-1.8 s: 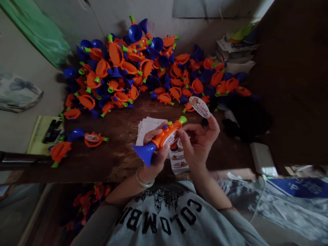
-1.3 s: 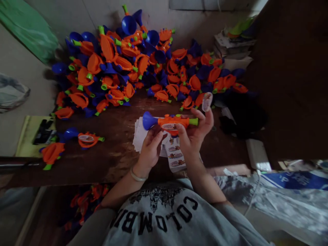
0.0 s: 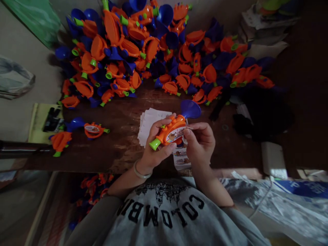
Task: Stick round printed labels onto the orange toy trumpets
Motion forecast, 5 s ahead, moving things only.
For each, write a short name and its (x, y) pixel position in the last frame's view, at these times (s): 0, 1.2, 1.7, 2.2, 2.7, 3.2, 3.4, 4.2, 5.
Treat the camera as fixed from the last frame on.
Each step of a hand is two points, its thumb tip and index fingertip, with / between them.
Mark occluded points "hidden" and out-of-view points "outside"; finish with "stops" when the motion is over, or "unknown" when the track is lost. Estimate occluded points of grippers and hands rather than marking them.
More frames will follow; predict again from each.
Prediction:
orange toy trumpet: (173, 131) (150, 132) (112, 135) stops
partly used label sheet: hidden (172, 129) (169, 127) (170, 125) (154, 126) (154, 120) (152, 124) (161, 126) (158, 119)
oval printed label: (176, 135) (154, 134) (112, 134) stops
oval printed label: hidden hidden hidden hidden hidden (178, 144) (178, 127) (191, 89) (276, 84)
left hand: (176, 147)/(170, 123) (154, 142)/(148, 127) (149, 138)/(148, 129) (158, 124)/(155, 114) (163, 135)/(160, 125) (147, 123)/(150, 116) (152, 127)/(149, 117) (155, 130)/(144, 116) (179, 138)/(180, 129)
right hand: (185, 129)/(188, 130) (180, 117)/(197, 98) (176, 122)/(180, 109) (181, 123)/(185, 112) (173, 133)/(172, 131) (174, 149)/(173, 146) (173, 138)/(183, 124) (187, 109)/(184, 104) (212, 116)/(271, 98)

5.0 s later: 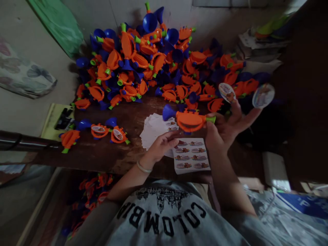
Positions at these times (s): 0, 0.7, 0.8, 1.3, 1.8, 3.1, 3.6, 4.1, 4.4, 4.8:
orange toy trumpet: (190, 121) (168, 139) (168, 139) (172, 137) (174, 136) (176, 136) (163, 128) (164, 134) stops
oval printed label: (227, 92) (177, 141) (176, 142) (176, 141) (176, 140) (173, 141) hidden hidden hidden hidden
oval printed label: (263, 96) (215, 112) (216, 111) (223, 119) (223, 119) (210, 105) (206, 120) (173, 140) stops
left hand: (180, 140)/(182, 133) (172, 152)/(164, 127) (173, 155)/(164, 128) (177, 151)/(168, 128) (172, 145)/(166, 127) (171, 144)/(167, 128) (177, 152)/(164, 126) (169, 149)/(163, 123) (171, 150)/(165, 125) (169, 146)/(165, 126)
right hand: (210, 122)/(261, 107) (183, 139)/(218, 121) (182, 140)/(218, 122) (185, 139)/(222, 124) (183, 138)/(221, 124) (182, 131)/(213, 110) (163, 157)/(185, 133) (181, 135)/(187, 134) stops

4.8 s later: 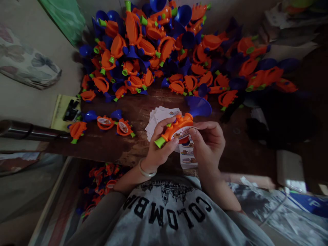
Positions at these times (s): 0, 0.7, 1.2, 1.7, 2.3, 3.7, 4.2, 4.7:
orange toy trumpet: (178, 128) (179, 130) (122, 126) (122, 135) stops
partly used label sheet: (170, 115) (170, 115) (170, 115) (168, 122) (161, 134) (170, 130) (172, 131) (167, 131)
oval printed label: (181, 133) (183, 131) (143, 134) (120, 136) stops
oval printed label: hidden hidden hidden hidden hidden hidden (176, 132) (195, 132)
oval printed label: hidden hidden hidden hidden (169, 117) (192, 101) (183, 109) (197, 118)
left hand: (178, 141)/(174, 119) (177, 142)/(174, 122) (136, 134)/(128, 120) (166, 142)/(158, 125) (164, 116)/(166, 107) (169, 116)/(169, 110) (174, 123)/(175, 116) (171, 114)/(174, 112)
right hand: (189, 129)/(195, 129) (179, 128)/(211, 104) (176, 121)/(183, 109) (174, 121)/(176, 102) (176, 120)/(173, 116) (181, 131)/(191, 114) (182, 132)/(192, 116) (191, 133)/(189, 127)

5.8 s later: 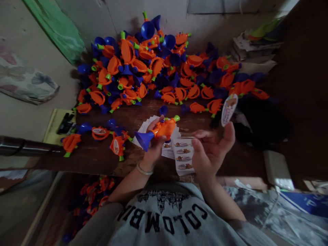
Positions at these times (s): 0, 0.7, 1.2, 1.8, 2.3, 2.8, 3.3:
oval printed label: (188, 138) (175, 141) (175, 141) (174, 141) (171, 142) hidden hidden
oval printed label: (229, 109) (204, 106) (206, 105) (207, 102) (201, 102) (178, 131) (175, 139)
right hand: (191, 140)/(228, 124) (181, 139)/(209, 117) (180, 140)/(210, 117) (181, 137)/(208, 118) (184, 133)/(214, 109) (175, 150)/(182, 135) (180, 132)/(186, 132)

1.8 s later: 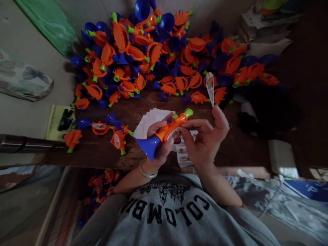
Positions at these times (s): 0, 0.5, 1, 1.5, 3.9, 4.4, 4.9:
oval printed label: (210, 88) (203, 89) (178, 123) (175, 132) hidden hidden hidden
left hand: (174, 140)/(166, 124) (171, 138)/(165, 121) (174, 135)/(164, 115) (173, 142)/(169, 118) (97, 203)/(92, 197) unknown
right hand: (182, 129)/(211, 107) (185, 125)/(217, 97) (176, 143)/(182, 127) (181, 124)/(187, 124) (176, 143)/(178, 132) (170, 159)/(167, 150) (186, 143)/(183, 135)

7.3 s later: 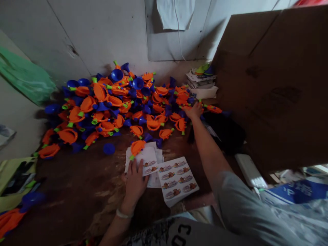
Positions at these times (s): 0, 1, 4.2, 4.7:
orange toy trumpet: (214, 109) (205, 108) hidden hidden
left hand: (144, 173)/(142, 161) (144, 174)/(142, 161) (141, 181)/(145, 165) (143, 177)/(145, 163)
right hand: (183, 107)/(190, 103) (196, 108)/(200, 106) (154, 88)/(155, 85) (153, 101)/(155, 99)

